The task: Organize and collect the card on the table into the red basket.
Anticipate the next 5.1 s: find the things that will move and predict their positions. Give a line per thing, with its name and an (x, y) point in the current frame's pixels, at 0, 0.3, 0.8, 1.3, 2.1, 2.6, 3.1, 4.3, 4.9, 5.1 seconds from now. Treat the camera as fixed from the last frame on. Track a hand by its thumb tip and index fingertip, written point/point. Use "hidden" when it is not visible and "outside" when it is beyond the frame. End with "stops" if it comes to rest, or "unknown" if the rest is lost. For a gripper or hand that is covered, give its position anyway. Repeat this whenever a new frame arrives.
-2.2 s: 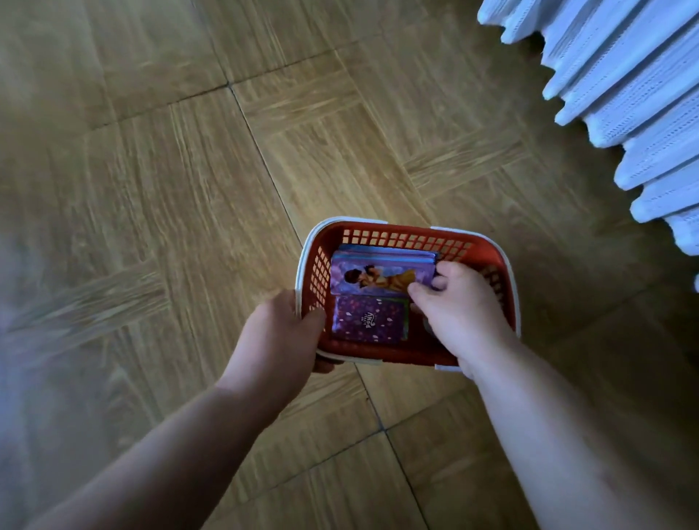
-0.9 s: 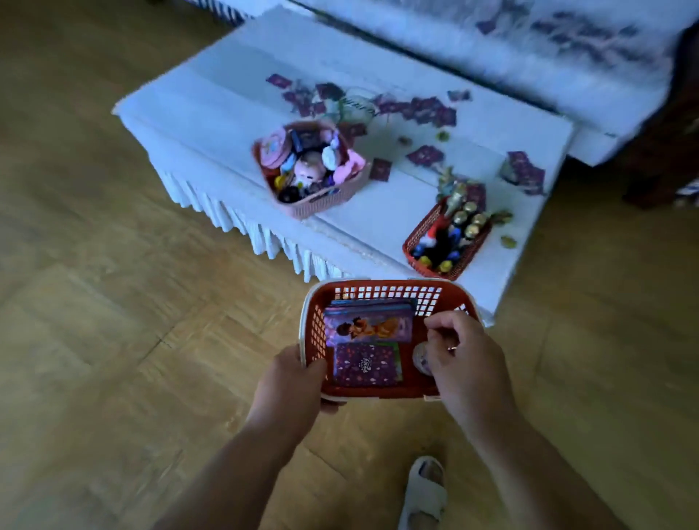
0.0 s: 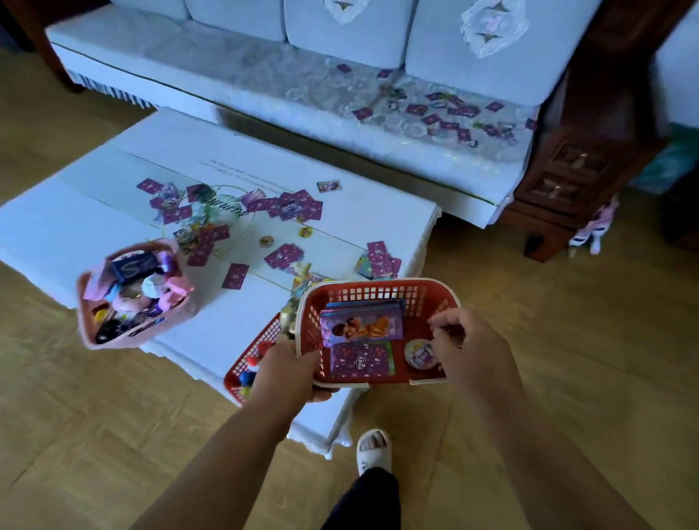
red basket with white handles: (378, 332) (436, 222) (489, 121) (470, 73) (378, 81) (281, 103) (237, 140) (217, 127) stops
left hand: (318, 356)/(328, 357) (379, 255)/(389, 255) (437, 165)/(446, 162) (433, 112)/(440, 109) (371, 128)/(374, 128) (297, 129)/(294, 133) (260, 140)/(259, 144) (224, 171)/(221, 177) (250, 214)/(248, 221) (267, 217)/(265, 223)
right hand: (436, 325)/(431, 314) (488, 226)/(486, 219) (518, 131)/(513, 128) (490, 91)/(488, 87) (385, 89)/(387, 94) (297, 111)/(301, 115) (257, 145)/(262, 146) (184, 169)/(167, 170) (199, 225)/(166, 221) (222, 232)/(191, 233)

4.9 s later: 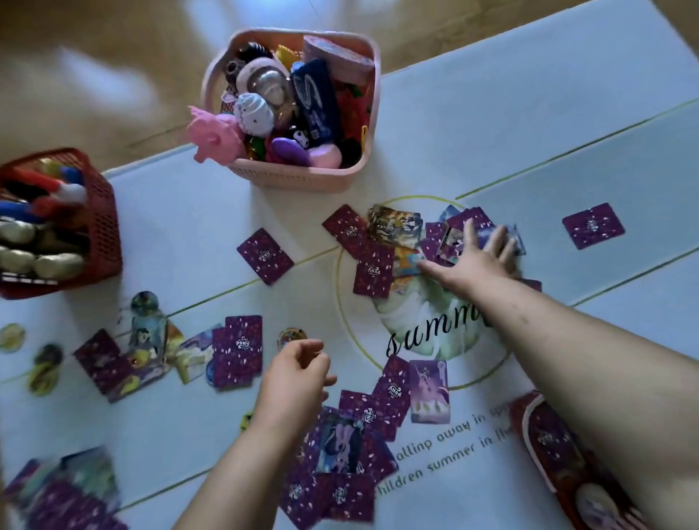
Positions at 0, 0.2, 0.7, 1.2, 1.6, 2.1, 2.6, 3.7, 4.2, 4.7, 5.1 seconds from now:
dark green card: (505, 306) (505, 306) (481, 311) (232, 487) stops
purple-backed card: (593, 225) (593, 225) (593, 225) (593, 223) (507, 229) (350, 321) (239, 407) (231, 408) (231, 408) hidden hidden
small bunch of purple and picture cards: (371, 243) (371, 243) (371, 243) (371, 243) (371, 243) (371, 243) (371, 243) (311, 247) (282, 289) (231, 391) (233, 402)
left hand: (322, 352)/(322, 340) (285, 380)/(286, 367) (277, 413)/(278, 394) (348, 360)/(345, 345) (329, 365)/(330, 355) (204, 448)/(207, 426) outside (149, 405)/(158, 326) (150, 406)/(161, 326) (150, 408)/(161, 327) (154, 414)/(165, 330)
right hand: (415, 260)/(471, 218) (370, 289)/(410, 242) (419, 306)/(464, 286) (525, 251)/(579, 232) (449, 261)/(491, 236) (285, 389)/(334, 333) (180, 488)/(226, 417) (253, 288)/(301, 260) (234, 298)/(280, 259) (183, 419)/(221, 380) (243, 465)/(303, 463)

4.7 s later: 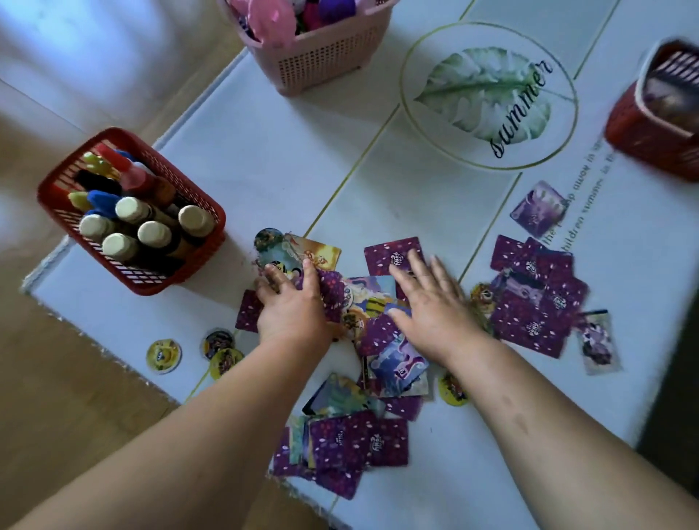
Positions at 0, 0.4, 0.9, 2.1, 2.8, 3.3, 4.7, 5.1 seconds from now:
stack of purple cards: (341, 441) (341, 441) (341, 441) (341, 441) (341, 429) (354, 462) (406, 480) (324, 399)
lilac pony card: (540, 209) (540, 209) (542, 208) (443, 287) stops
purple-backed card: hidden hidden hidden (293, 484) (293, 484) (293, 484) (274, 464) (242, 455)
left hand: (346, 321)/(304, 252) (353, 324)/(310, 252) (343, 321)/(308, 249) (353, 332)/(324, 310) (325, 439)/(320, 395) (302, 411)/(303, 405) (286, 435)/(258, 400) (244, 397)/(244, 391)
right hand: (387, 302)/(392, 255) (460, 302)/(500, 271) (487, 230)/(535, 208) (349, 458)/(365, 361) (354, 457)/(367, 388) (362, 449)/(374, 428) (377, 486)/(400, 471) (302, 415)/(327, 388)

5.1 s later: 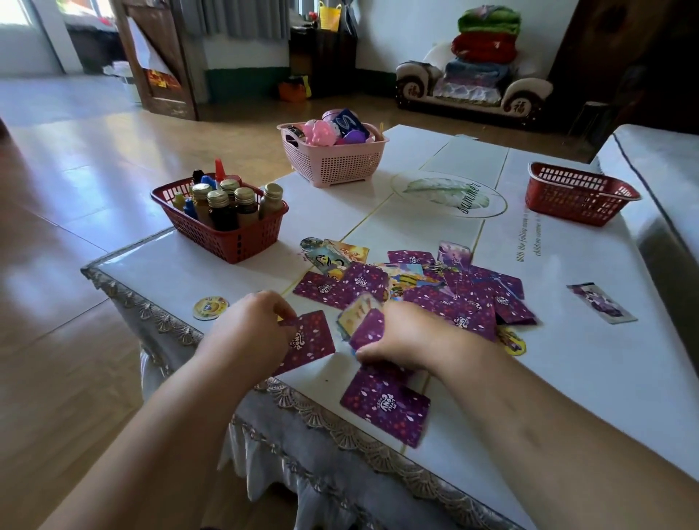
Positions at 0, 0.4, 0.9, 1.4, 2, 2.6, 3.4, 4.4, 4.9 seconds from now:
stack of purple cards: (374, 333) (409, 328) (371, 349) (411, 299) (422, 360) (376, 373) (387, 356) (423, 353) (477, 381)
purple-backed card: (303, 342) (297, 345) (301, 347) (319, 353) hidden hidden hidden hidden hidden
left hand: (295, 322)/(296, 313) (284, 320)/(296, 316) (275, 322)/(299, 319) (294, 322)/(314, 322) (396, 347)/(414, 348) (356, 355)/(375, 328) (358, 334)/(380, 326) (391, 343)/(413, 324) (419, 371)/(441, 350)
right hand: (351, 355)/(373, 335) (416, 358)/(412, 334) (370, 380)/(366, 322) (398, 315)/(399, 298) (415, 370)/(408, 322) (430, 346)/(438, 281) (439, 315)/(495, 288) (457, 360)/(457, 345) (460, 402)/(468, 371)

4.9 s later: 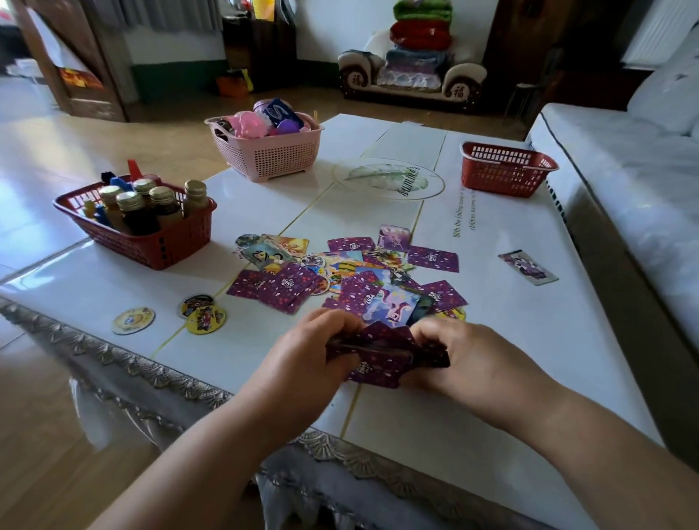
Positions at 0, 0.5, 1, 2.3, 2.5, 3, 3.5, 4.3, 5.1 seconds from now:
stack of purple cards: (382, 354) (399, 357) (453, 328) (503, 336) stops
beige pony card: hidden hidden (374, 346) (320, 355) (323, 343) (324, 337) (310, 323) (334, 315) (295, 310)
dark green card: (422, 309) (422, 309) (422, 309) (422, 309) (422, 309) (400, 310) (372, 344) (421, 297) (382, 380)
blue pony card: (391, 307) (391, 307) (391, 307) (393, 359) (408, 369) (399, 345) (374, 372) (380, 373) (377, 392)
left hand: (354, 354)/(369, 331) (402, 329)/(395, 332) (370, 296)/(358, 286) (327, 381)/(299, 332) (321, 362)/(306, 330) (313, 335)/(308, 315) (300, 312)/(295, 303) (319, 306)/(316, 304) (284, 302)/(278, 301)
right hand: (394, 378)/(401, 347) (391, 376)/(386, 332) (451, 326)/(447, 296) (379, 372)/(382, 324) (389, 376)/(403, 341) (385, 348)/(387, 297) (357, 349)/(352, 310) (424, 294)/(424, 279) (376, 415)/(396, 363)

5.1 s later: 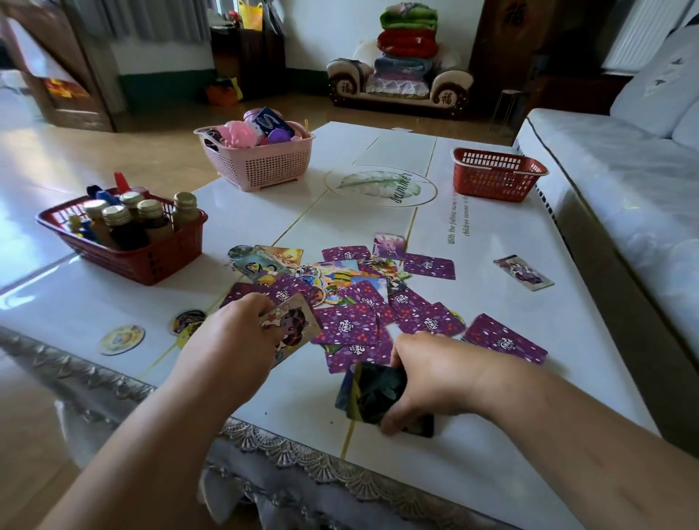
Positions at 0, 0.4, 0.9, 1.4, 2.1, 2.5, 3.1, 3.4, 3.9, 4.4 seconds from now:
beige pony card: (291, 326) (263, 328) (268, 333) (280, 340) (281, 344) (348, 397) (365, 396) (368, 399) (383, 355) (401, 353)
dark green card: (382, 396) (352, 336) (409, 300) (357, 346) (402, 315) (368, 345) hidden hidden hidden hidden
left hand: (279, 316)/(273, 316) (247, 319)/(244, 303) (248, 324)/(249, 308) (263, 326)/(260, 308) (264, 333)/(266, 321) (343, 387)/(356, 365) (362, 345)/(361, 305) (367, 345)/(350, 317) (364, 331)/(379, 334) (398, 329)/(395, 320)
right hand: (377, 432)/(396, 376) (354, 354)/(343, 300) (396, 316)/(404, 297) (360, 381)/(356, 323) (378, 330)/(400, 324) (359, 373)/(374, 322) (357, 443)/(385, 357) (360, 443)/(376, 354) (394, 365)/(404, 343) (397, 368)/(399, 323)

